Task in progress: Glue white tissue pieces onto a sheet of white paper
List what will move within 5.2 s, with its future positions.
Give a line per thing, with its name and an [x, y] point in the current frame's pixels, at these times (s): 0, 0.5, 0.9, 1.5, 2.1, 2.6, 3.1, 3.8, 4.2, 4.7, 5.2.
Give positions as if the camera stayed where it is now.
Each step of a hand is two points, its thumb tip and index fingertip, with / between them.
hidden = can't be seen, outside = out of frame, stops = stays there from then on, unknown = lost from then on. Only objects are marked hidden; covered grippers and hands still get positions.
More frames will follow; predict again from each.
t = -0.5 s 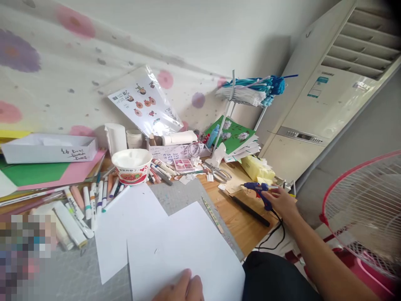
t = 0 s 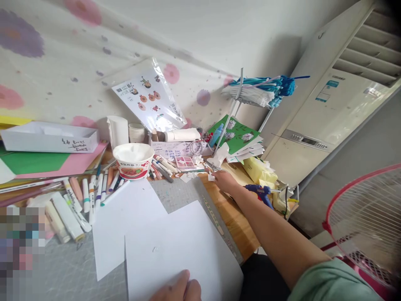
blue hot glue gun: [261, 191] [261, 191] [261, 191] [261, 191] [261, 191] [261, 191] [261, 191] [262, 191] [270, 184] [202, 236] [202, 243]
folded white tissue piece: [211, 177] [213, 176] [165, 256] [164, 245] [162, 252] [162, 251] [163, 249] hidden hidden [160, 259] [160, 259]
right hand: [210, 180]/[210, 175] [212, 180]/[210, 182] [175, 256]/[171, 267] [174, 246]/[166, 251] [177, 250]/[159, 256] [169, 250]/[166, 255] [177, 244]/[172, 250] [266, 202]/[271, 203] [263, 189]/[265, 191] [204, 244]/[202, 246] [201, 248]/[205, 251]

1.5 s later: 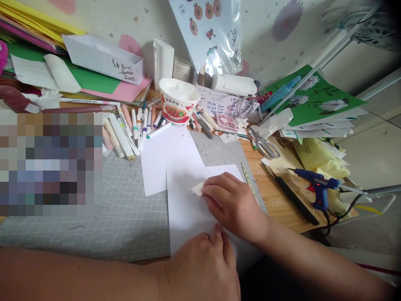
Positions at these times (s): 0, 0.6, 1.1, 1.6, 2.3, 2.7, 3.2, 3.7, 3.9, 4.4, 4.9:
blue hot glue gun: [317, 182] [317, 182] [317, 182] [317, 182] [320, 180] [340, 176] [240, 198] [240, 204] [241, 207] [254, 214] [254, 235]
folded white tissue piece: [198, 190] [195, 195] [195, 194] [198, 193] hidden hidden [195, 200] stops
left hand: [226, 268]/[226, 255] [226, 270]/[224, 258] [226, 272]/[226, 256] [227, 268]/[227, 252] [207, 198]/[212, 200] [210, 207]/[213, 221] [216, 273]/[218, 281] [216, 272]/[219, 278] [212, 275]/[218, 281] [212, 278]/[219, 280] [226, 282]/[226, 294]
right hand: [209, 195]/[202, 196] [211, 199]/[193, 197] [203, 196]/[199, 199] [213, 195]/[207, 198] [321, 193]/[326, 197] [324, 178]/[324, 182] [240, 206]/[238, 207] [238, 208]/[242, 213] [243, 208]/[255, 217] [256, 218]/[268, 224] [257, 236]/[266, 240]

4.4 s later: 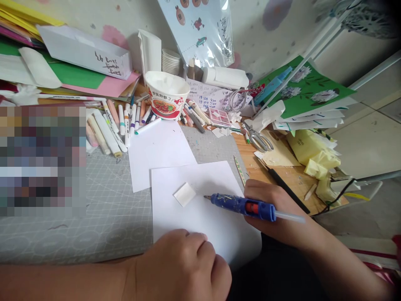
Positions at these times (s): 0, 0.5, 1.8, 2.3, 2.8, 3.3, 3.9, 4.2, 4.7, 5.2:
blue hot glue gun: [244, 206] [243, 227] [247, 231] [241, 197] [242, 179] [259, 177] stops
large white paper sheet: [204, 216] [204, 216] [204, 216] [206, 218] [208, 225] [208, 225] [208, 225] [208, 225] [208, 225] [215, 230]
folded white tissue piece: [184, 195] [184, 195] [184, 195] [184, 195] [184, 195] [188, 194] [195, 190] [196, 189] [193, 189] [194, 185]
left hand: [201, 270]/[209, 271] [215, 273]/[215, 284] [213, 294]/[215, 296] [207, 274]/[215, 285] [217, 261]/[218, 275] [199, 176]/[200, 177] [189, 187]/[199, 194] [188, 191]/[190, 198] [188, 186]/[185, 192] [185, 182]/[182, 190]
right hand: [246, 210]/[257, 215] [247, 227]/[255, 230] [251, 230]/[261, 237] [246, 199]/[255, 206] [236, 192]/[241, 192] [241, 193]/[242, 187] [242, 193]/[245, 189] [242, 192]/[247, 190] [242, 193]/[246, 189] [242, 194]/[239, 188]

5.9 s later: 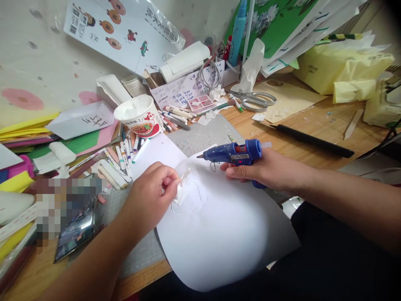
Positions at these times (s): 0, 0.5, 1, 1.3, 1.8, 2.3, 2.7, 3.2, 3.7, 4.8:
folded white tissue piece: [182, 189] [186, 190] [188, 187] [185, 190] [184, 192] [186, 190] [183, 192] [185, 200] [183, 203] [185, 196]
left hand: [173, 180]/[175, 186] [178, 183]/[181, 191] [178, 188]/[192, 184] [173, 186]/[179, 183] [170, 194]/[171, 201] [173, 198]/[175, 199] [158, 184]/[159, 190] [170, 216]/[179, 220] [165, 211]/[178, 215] [163, 217]/[182, 219]
right hand: [223, 172]/[218, 163] [224, 174]/[220, 166] [224, 175]/[220, 166] [224, 178]/[220, 167] [224, 174]/[225, 170] [224, 177]/[223, 169] [224, 176]/[222, 169] [225, 176]/[221, 167] [223, 177]/[220, 168] [226, 179]/[224, 172]

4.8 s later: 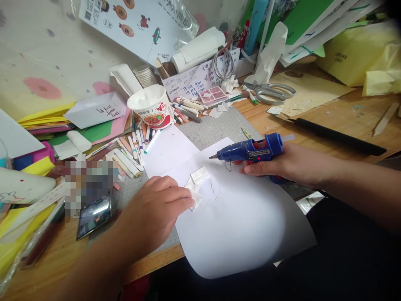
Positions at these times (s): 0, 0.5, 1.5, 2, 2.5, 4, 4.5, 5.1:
blue hot glue gun: [252, 150] [250, 149] [250, 149] [249, 149] [249, 148] [251, 149] [250, 148] [252, 163]
left hand: [176, 204]/[194, 207] [196, 181]/[197, 182] [193, 174]/[195, 181] [197, 173]/[199, 176] [202, 172]/[203, 175] [198, 170]/[201, 177] [197, 176]/[203, 178] [178, 169]/[191, 174]
right hand: [241, 170]/[238, 164] [241, 171]/[235, 162] [241, 169]/[235, 162] [242, 170]/[233, 160] [243, 169]/[235, 162] [245, 171]/[240, 165] [243, 171]/[235, 163] [248, 183]/[245, 177]

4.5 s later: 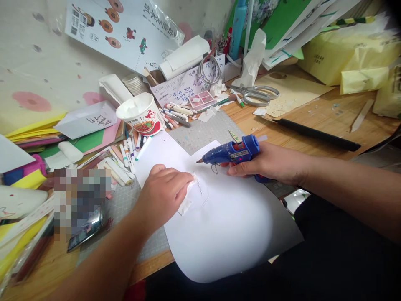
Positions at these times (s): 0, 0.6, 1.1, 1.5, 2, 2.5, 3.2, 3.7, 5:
blue hot glue gun: [233, 152] [235, 166] [235, 177] [238, 179] [247, 191] [231, 196] [230, 184] [235, 168] [360, 88]
large white paper sheet: [225, 213] [225, 213] [218, 219] [215, 221] [211, 223] [203, 215] stops
left hand: [185, 182]/[192, 183] [165, 176]/[179, 180] [170, 183]/[188, 185] [162, 179]/[178, 174] [164, 177]/[176, 174] [164, 177]/[176, 175] [162, 180]/[176, 176] [166, 152]/[176, 156] unknown
right hand: [228, 174]/[221, 167] [231, 186]/[230, 180] [241, 186]/[247, 187] [244, 186]/[249, 190] [259, 196]/[265, 200] [240, 201]/[246, 203] [246, 189]/[245, 191] [247, 196]/[237, 184] [330, 107]/[333, 104]

